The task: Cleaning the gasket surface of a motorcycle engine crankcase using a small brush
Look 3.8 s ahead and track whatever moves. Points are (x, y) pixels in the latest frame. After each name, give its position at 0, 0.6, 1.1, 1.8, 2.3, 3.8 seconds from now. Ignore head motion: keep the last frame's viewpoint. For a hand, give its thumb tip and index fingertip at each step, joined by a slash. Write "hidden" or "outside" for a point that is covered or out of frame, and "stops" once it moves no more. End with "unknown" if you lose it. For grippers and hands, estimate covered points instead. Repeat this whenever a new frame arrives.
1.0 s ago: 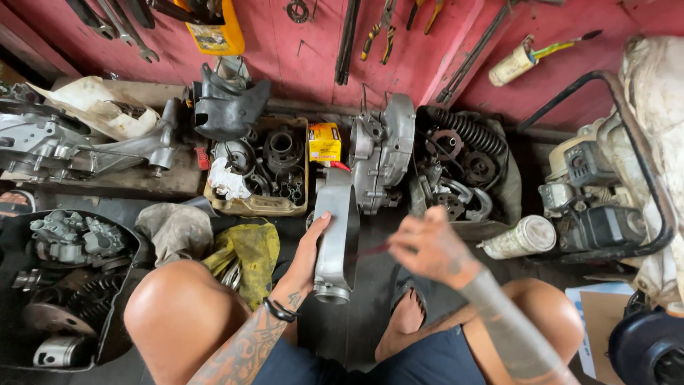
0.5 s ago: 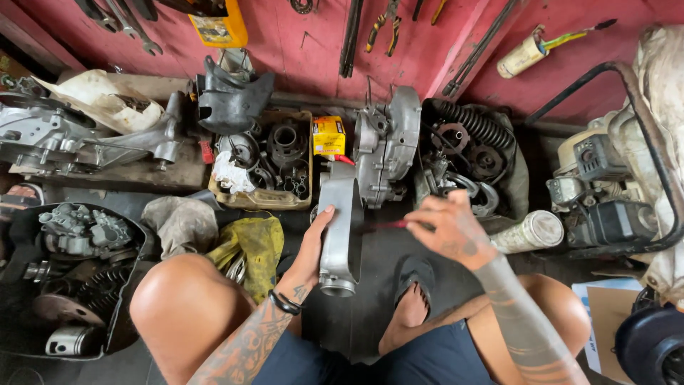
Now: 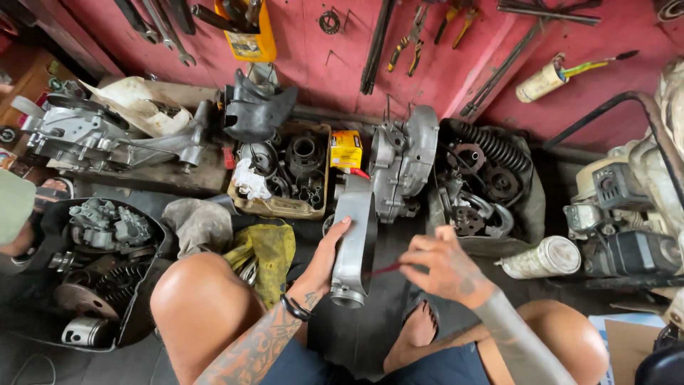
small red-handled brush: (389, 267) (403, 246) (390, 266) (401, 248) (388, 271) (389, 267)
right hand: (404, 264)/(406, 262) (415, 251)/(418, 249) (406, 259)/(408, 258) (414, 252)/(417, 251) (404, 262)/(409, 261) (404, 263)/(408, 262)

